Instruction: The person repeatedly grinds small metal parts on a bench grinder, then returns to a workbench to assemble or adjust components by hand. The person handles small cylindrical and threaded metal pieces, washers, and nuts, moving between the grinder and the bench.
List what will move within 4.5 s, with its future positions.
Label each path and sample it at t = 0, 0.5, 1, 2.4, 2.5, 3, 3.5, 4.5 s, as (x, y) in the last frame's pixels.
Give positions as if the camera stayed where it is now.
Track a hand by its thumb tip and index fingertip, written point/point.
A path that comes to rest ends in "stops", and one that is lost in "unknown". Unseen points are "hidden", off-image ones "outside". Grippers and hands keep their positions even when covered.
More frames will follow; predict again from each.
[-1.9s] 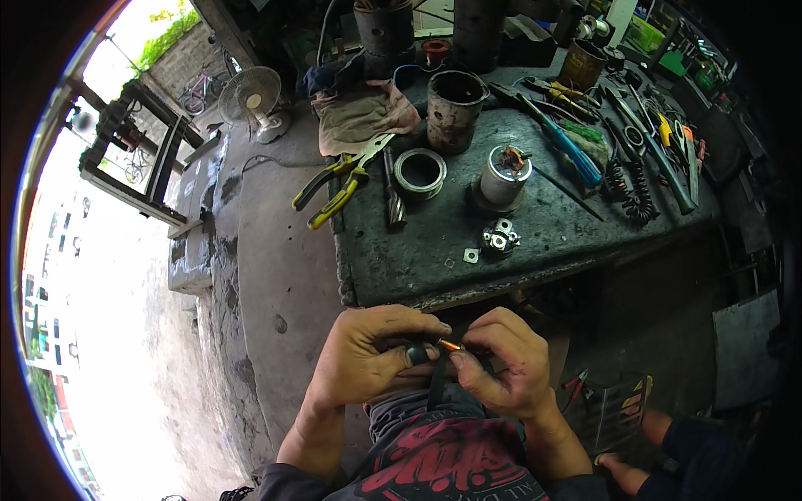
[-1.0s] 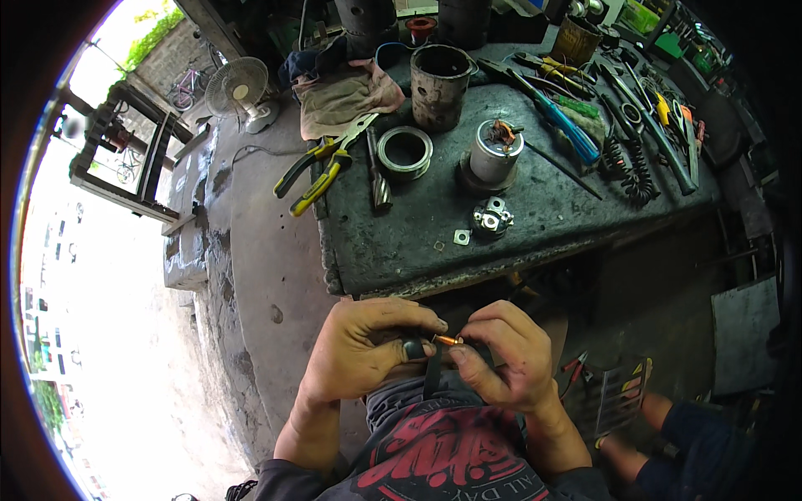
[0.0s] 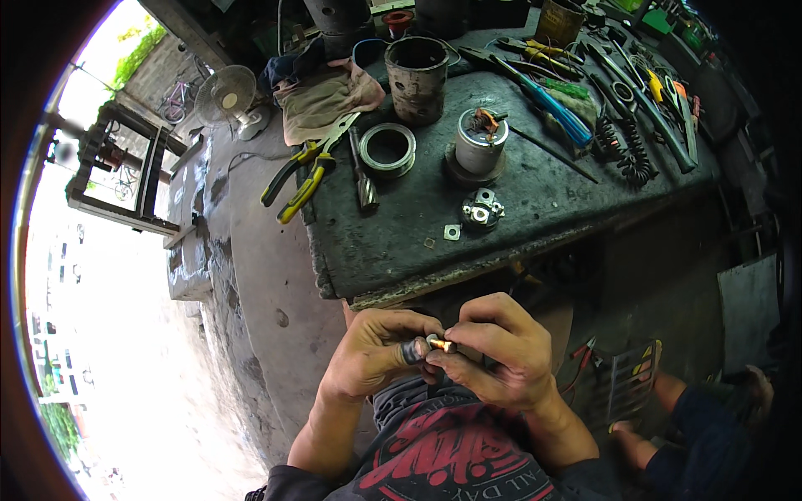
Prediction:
copper bolt: (441, 344) (441, 345) (392, 283) (387, 217) stops
black solenoid cap with metal terminals: (481, 210) (481, 210) (481, 210) (463, 292) (456, 290) (450, 289) (446, 289) (443, 281)
left hand: (420, 346)/(441, 329) (421, 346)/(447, 336) (376, 290)/(381, 272) (443, 308)/(448, 290) (440, 306)/(439, 286) (432, 305)/(420, 269) (438, 313)/(409, 278) (436, 307)/(403, 284)
right hand: (434, 361)/(451, 335) (427, 361)/(448, 334) (482, 316)/(499, 281) (462, 324)/(483, 267) (458, 323)/(479, 268) (456, 322)/(480, 271) (460, 318)/(477, 297) (465, 310)/(471, 290)

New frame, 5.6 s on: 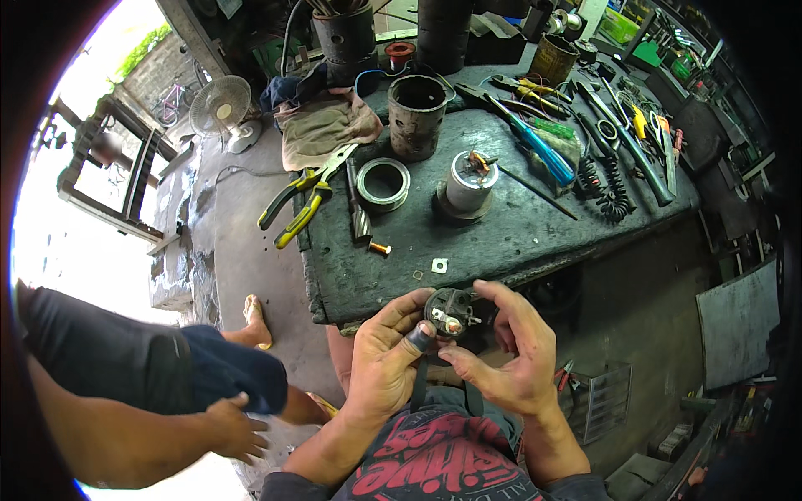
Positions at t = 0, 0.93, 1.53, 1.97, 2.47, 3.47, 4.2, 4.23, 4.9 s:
copper bolt: (380, 248) (380, 248) (380, 248) (380, 248) (380, 248) (380, 248) (380, 248) (380, 248) (399, 260)
copper bolt: (451, 326) (412, 344) (431, 349) (358, 306) (339, 303) hidden (392, 306) (391, 305) hidden
black solenoid cap with metal terminals: (450, 312) (471, 245) stops
left hand: (427, 325)/(430, 293) (389, 333)/(426, 305) (414, 350)/(430, 299) (366, 305)/(358, 268) (339, 305)/(348, 264) (412, 293)/(404, 231) (349, 253)/(370, 214) (351, 254)/(374, 217) (370, 286)/(395, 247)
right hand: (451, 347)/(479, 296) (474, 260)/(499, 231) (437, 367)/(447, 340) (462, 313)/(468, 302) (437, 266)/(413, 253) (431, 288)/(432, 270) (403, 322)/(410, 306) (401, 319)/(409, 304) (423, 302)/(432, 282)

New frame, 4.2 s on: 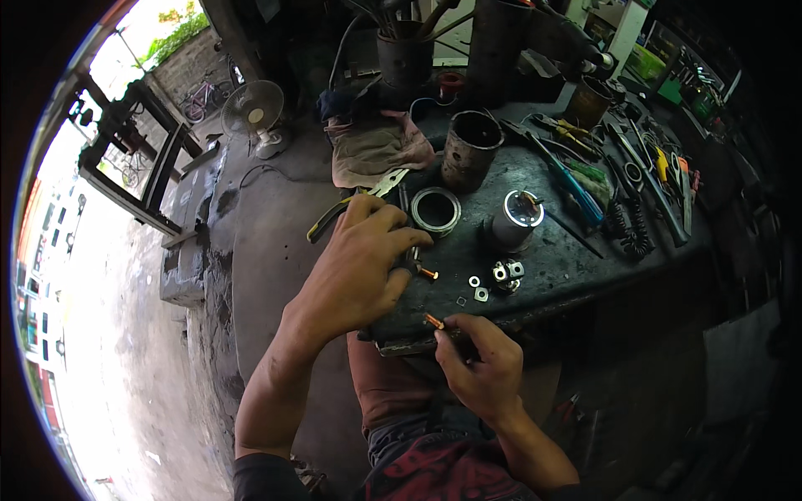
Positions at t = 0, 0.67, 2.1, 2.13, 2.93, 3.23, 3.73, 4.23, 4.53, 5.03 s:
copper bolt: (429, 273) (448, 281) (432, 309) (432, 309) (427, 301) stops
copper bolt: (434, 322) hidden (480, 341) (481, 342) (438, 358) (442, 357) (452, 355) (461, 358) (461, 363) (461, 366)
left hand: (401, 271)/(426, 238) (417, 303)/(446, 269) (413, 334)/(418, 302) (422, 342)/(426, 307) (438, 364)/(440, 341) (441, 368)/(441, 337) (448, 368)/(450, 340) (452, 373)/(445, 327) (442, 380)/(444, 329) (441, 380)/(447, 327)
right hand: (442, 336)/(451, 322) (464, 322)/(473, 304) (479, 353)/(480, 332) (477, 356)/(479, 336) (470, 330)/(470, 294) (467, 323)/(466, 295) (474, 318)/(474, 305) (471, 355)/(470, 341) (472, 362)/(472, 347) (474, 369)/(473, 355)

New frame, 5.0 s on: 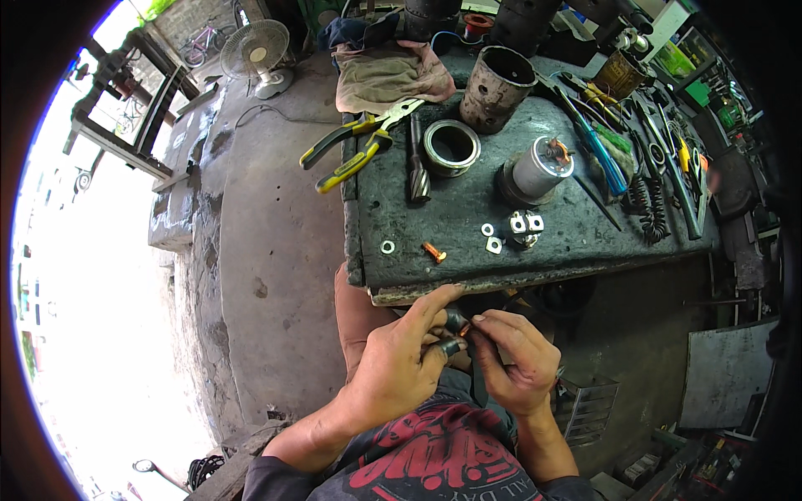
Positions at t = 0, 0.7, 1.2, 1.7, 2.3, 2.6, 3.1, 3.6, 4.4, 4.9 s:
copper bolt: (464, 331) (465, 333) (466, 335) (469, 340) (468, 341) (468, 342) (468, 344) (468, 348) (472, 349) (476, 349)
left hand: (439, 345)/(452, 285) (440, 346)/(460, 289) (438, 348)/(463, 293) (447, 352)/(466, 294) (446, 352)/(468, 295) (445, 351)/(471, 297) (448, 356)/(471, 300) (449, 361)/(473, 303) stops
right hand: (478, 335)/(480, 320) (475, 344)/(482, 328) (474, 345)/(480, 324) (471, 352)/(475, 327) (483, 350)/(475, 332) (486, 350)/(477, 332) (478, 358)/(477, 335) (475, 364)/(478, 339) (481, 363)/(485, 341) (482, 362)/(488, 338)

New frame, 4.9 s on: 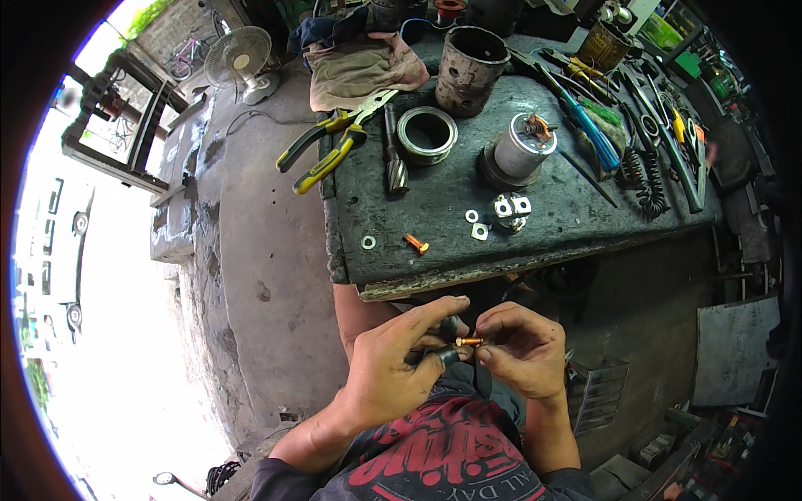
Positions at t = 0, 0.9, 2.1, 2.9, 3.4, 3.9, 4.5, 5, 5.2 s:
copper bolt: (469, 341) (476, 339) (479, 350) (481, 356) (477, 351) (461, 334) (449, 330) (444, 326) (455, 321)
round steel washer: (471, 215) (471, 215) (471, 215) (471, 215) (471, 215) (471, 215) (471, 260) (469, 301) (469, 318)
left hand: (440, 354)/(459, 297) (450, 346)/(460, 301) (462, 348)/(466, 312) (468, 356)/(469, 315) (462, 349)/(468, 312) (449, 337)/(458, 301) (434, 335)/(447, 318) (430, 332)/(436, 304) (440, 328)/(443, 295)
right hand: (477, 354)/(481, 328) (478, 353)/(482, 328) (478, 361)/(484, 338) (478, 361)/(479, 343) (482, 360)/(484, 341) (494, 293)/(493, 272) (483, 223)/(482, 216) (478, 266)/(482, 255) (478, 317)/(472, 303)

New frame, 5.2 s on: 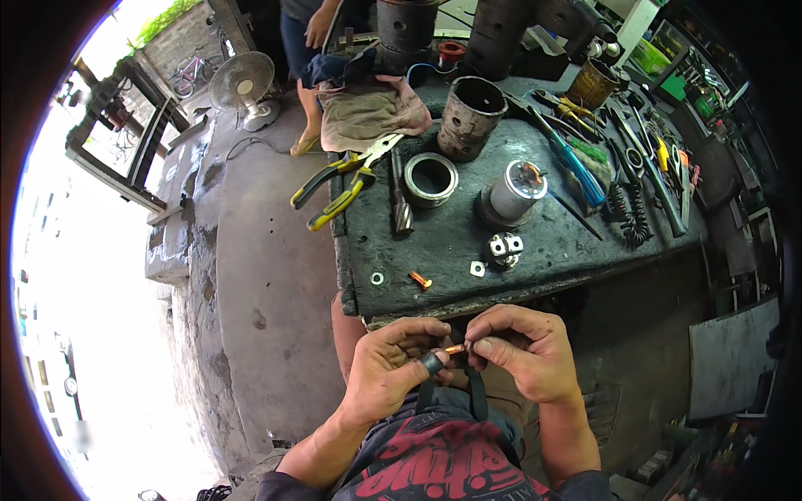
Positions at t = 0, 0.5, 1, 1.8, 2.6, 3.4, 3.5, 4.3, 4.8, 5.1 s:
copper bolt: (455, 349) (459, 354) (462, 352) (477, 351) (517, 332) (535, 316) (534, 312) (517, 326) (482, 365) (469, 371)
round steel washer: (467, 346) (472, 354) (475, 353) (487, 349) (522, 336) (537, 325) (536, 322) (522, 330) (500, 353) (482, 370)
left hand: (441, 356)/(443, 326) (444, 369)/(448, 325) (445, 372)/(449, 321) (463, 370)/(465, 324) (496, 356)/(512, 310) (517, 340)/(536, 291) (516, 339)/(536, 290) (501, 350)/(512, 305) (465, 387)/(468, 338) (452, 396)/(447, 339)
right hand: (476, 345)/(470, 333) (477, 352)/(470, 345) (476, 364)/(473, 342) (488, 357)/(486, 339) (524, 345)/(521, 324) (537, 334)/(535, 312) (536, 333)/(535, 311) (526, 328)/(515, 323) (498, 352)/(491, 364) (482, 384)/(481, 358)

